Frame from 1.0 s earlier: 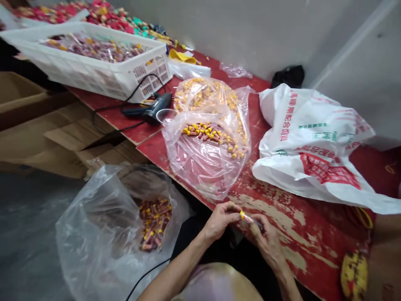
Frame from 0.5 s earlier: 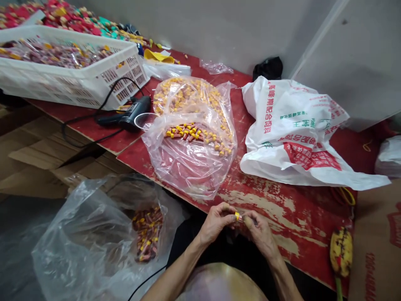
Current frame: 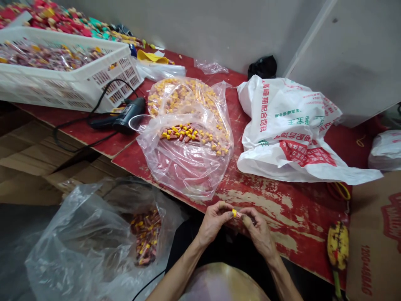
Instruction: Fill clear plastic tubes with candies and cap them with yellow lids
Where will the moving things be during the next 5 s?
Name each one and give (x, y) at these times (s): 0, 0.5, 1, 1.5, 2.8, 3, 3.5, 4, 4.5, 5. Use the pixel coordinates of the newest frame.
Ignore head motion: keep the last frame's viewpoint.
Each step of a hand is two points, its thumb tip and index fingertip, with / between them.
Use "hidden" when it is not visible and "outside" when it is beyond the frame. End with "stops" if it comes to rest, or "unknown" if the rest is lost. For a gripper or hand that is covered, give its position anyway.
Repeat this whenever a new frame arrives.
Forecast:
pink candy stick with yellow lid: (236, 214) (237, 212) (237, 211) (236, 211) (235, 207) (236, 208) (249, 229) (261, 246) (271, 255) (272, 256)
clear plastic tube: (242, 217) (245, 214) (247, 214) (244, 213) (246, 212) (248, 214) (259, 233) (265, 248) (273, 255) (274, 255)
left hand: (236, 214)/(234, 211) (236, 213)/(234, 207) (236, 213)/(234, 208) (234, 212)/(233, 207) (232, 208)/(230, 202) (234, 210)/(233, 204) (247, 233)/(245, 221) (261, 251)/(254, 237) (271, 259)/(264, 245) (270, 259)/(266, 247)
right hand: (243, 215)/(240, 215) (246, 211)/(245, 215) (246, 214)/(245, 213) (248, 212)/(244, 217) (257, 214)/(252, 217) (257, 218)/(252, 217) (263, 240)/(259, 231) (275, 254)/(265, 249) (285, 252)/(275, 263) (288, 260)/(274, 263)

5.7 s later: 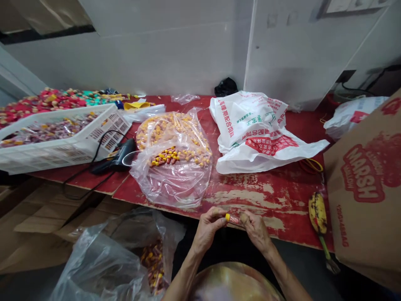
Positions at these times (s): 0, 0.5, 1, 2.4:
pink candy stick with yellow lid: (231, 218) (218, 202) (212, 203) (212, 216)
clear plastic tube: (237, 221) (228, 205) (223, 206) (221, 214)
left hand: (227, 219)/(226, 214) (215, 204)/(214, 201) (209, 204)/(209, 207) (205, 188)/(216, 192)
right hand: (241, 214)/(241, 224) (231, 209)/(229, 203) (224, 207)/(224, 205) (224, 216)/(221, 213)

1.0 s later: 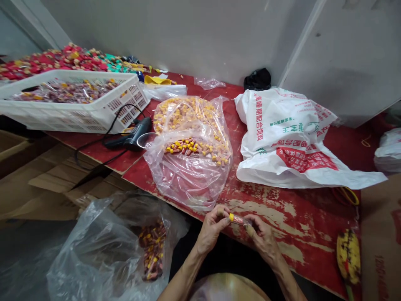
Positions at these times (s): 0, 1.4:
pink candy stick with yellow lid: (234, 218) (232, 234)
clear plastic tube: (242, 222) (243, 234)
left hand: (231, 220)/(230, 222) (230, 199)/(239, 205)
right hand: (246, 224)/(243, 220) (246, 238)/(243, 233)

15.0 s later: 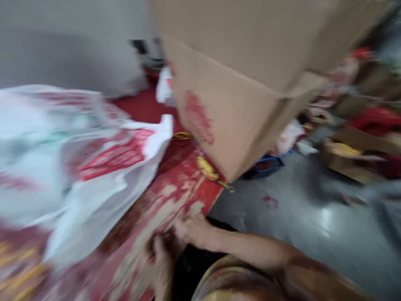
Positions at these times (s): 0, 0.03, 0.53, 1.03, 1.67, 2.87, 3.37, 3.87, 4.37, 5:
pink candy stick with yellow lid: hidden hidden (152, 255) outside hidden hidden hidden hidden hidden hidden
clear plastic tube: hidden hidden (159, 251) outside hidden hidden hidden hidden hidden hidden
clear plastic tube: hidden hidden hidden hidden hidden hidden hidden hidden (112, 284) (121, 284)
right hand: (180, 235)/(179, 233) (179, 235)/(178, 234) (152, 241)/(159, 249) (133, 294)/(146, 281) outside outside (123, 188)/(125, 185) (121, 192)/(133, 182) (101, 288)/(117, 254) (122, 297)/(108, 282)

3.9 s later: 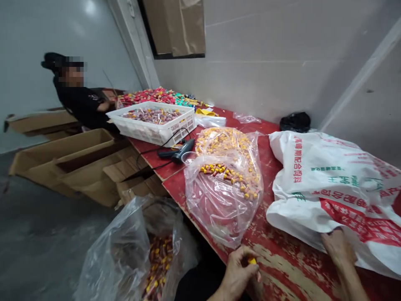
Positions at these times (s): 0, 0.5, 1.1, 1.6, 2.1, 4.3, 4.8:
pink candy stick with yellow lid: (254, 263) (261, 256) (261, 255) (262, 256) (251, 255) outside hidden
clear plastic tube: hidden (287, 265) (287, 274) hidden hidden hidden hidden
left hand: (259, 270)/(259, 261) (260, 258)/(257, 247) (260, 255)/(254, 244) (262, 257)/(255, 253) (252, 255)/(248, 249) outside unknown
right hand: (322, 229)/(329, 234) (292, 263)/(299, 258) (283, 280)/(282, 256) (284, 286)/(276, 273) (298, 280)/(296, 268) unknown

